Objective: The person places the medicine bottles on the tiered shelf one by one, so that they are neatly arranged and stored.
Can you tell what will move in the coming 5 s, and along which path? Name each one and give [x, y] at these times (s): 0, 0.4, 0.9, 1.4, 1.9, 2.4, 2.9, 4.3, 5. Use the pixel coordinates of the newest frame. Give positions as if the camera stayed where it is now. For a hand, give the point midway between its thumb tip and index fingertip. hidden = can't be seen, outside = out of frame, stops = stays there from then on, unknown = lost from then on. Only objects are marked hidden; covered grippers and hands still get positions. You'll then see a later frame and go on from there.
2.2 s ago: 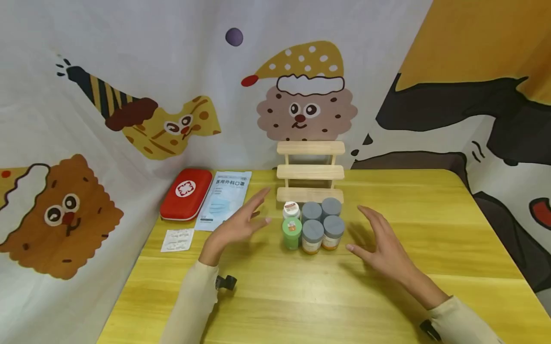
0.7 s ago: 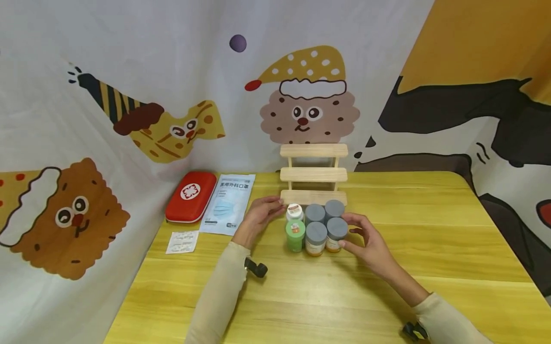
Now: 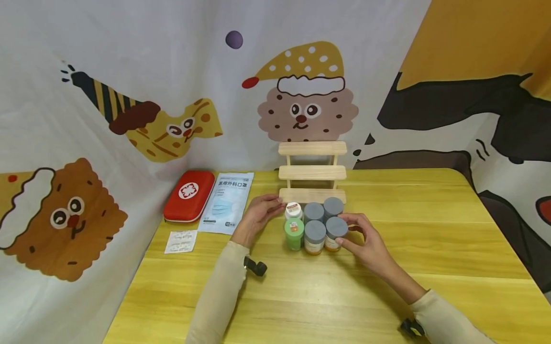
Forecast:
gray-lidded medicine bottle: [335, 233] [335, 234] [338, 233] [341, 222] [334, 192] [321, 158] [308, 139] [293, 133] [294, 133]
right hand: [340, 229] [341, 229] [343, 227] [347, 214] [342, 181] [327, 145] [313, 129] [296, 121] [310, 128]

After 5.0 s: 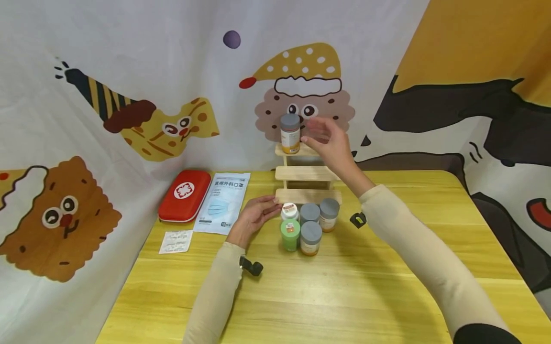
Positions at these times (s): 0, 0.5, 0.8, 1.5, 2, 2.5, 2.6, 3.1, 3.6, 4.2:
gray-lidded medicine bottle: [310, 238] [310, 238] [310, 238] [310, 238] [311, 237] [310, 237] [311, 237] [310, 237] [313, 239] [322, 224]
right hand: [307, 129] [312, 155] [316, 173] [324, 222] [319, 233] [315, 235] [315, 235] [315, 236] [317, 237] [328, 217]

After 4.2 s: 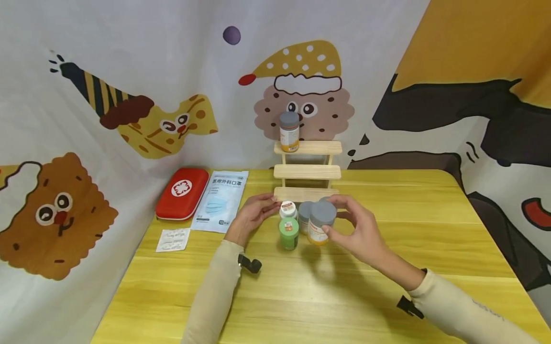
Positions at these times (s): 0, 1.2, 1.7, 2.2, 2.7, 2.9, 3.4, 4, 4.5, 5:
gray-lidded medicine bottle: [321, 223] [319, 143] [314, 133] stops
right hand: [327, 216] [327, 133] [322, 123] [318, 121] [317, 119] [318, 121] [324, 120] [311, 169] [296, 208] [289, 227]

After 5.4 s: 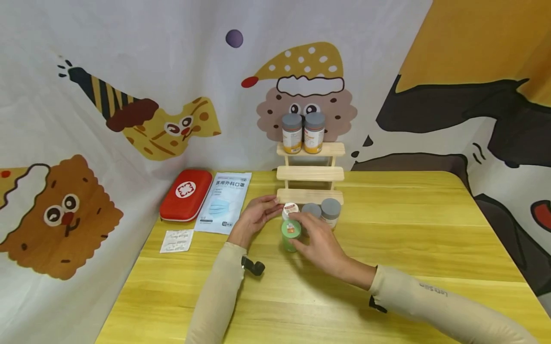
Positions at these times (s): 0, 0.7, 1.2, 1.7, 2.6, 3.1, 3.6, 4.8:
green bottle: [291, 235] [291, 238] [295, 231] [315, 198] [342, 141] [340, 133] [338, 132] [335, 131]
right hand: [291, 230] [290, 234] [293, 229] [315, 190] [345, 133] [344, 121] [343, 118] [348, 125]

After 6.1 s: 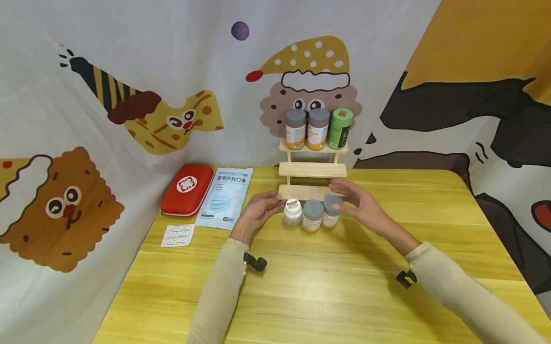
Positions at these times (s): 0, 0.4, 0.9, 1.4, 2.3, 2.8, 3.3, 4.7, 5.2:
gray-lidded medicine bottle: [331, 211] [332, 211] [332, 212] [333, 212] [335, 182] [318, 164] [301, 157] [295, 155] [295, 155]
right hand: [335, 193] [334, 203] [334, 206] [336, 205] [340, 173] [322, 155] [305, 150] [301, 150] [308, 163]

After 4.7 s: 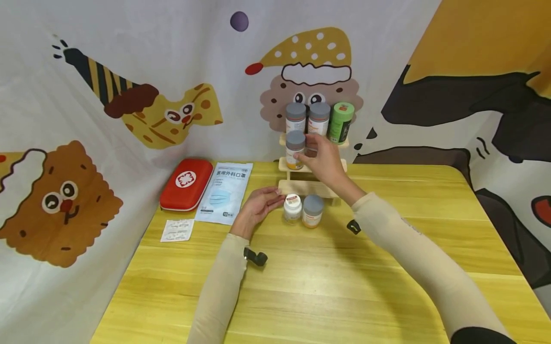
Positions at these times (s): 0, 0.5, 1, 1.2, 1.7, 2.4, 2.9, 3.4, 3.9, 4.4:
gray-lidded medicine bottle: [313, 211] [313, 211] [313, 211] [313, 211] [312, 210] [312, 210] [310, 211] [317, 192] [322, 165] [320, 153]
right hand: [301, 145] [309, 158] [314, 182] [313, 192] [311, 204] [313, 205] [311, 204] [318, 184] [325, 155] [322, 142]

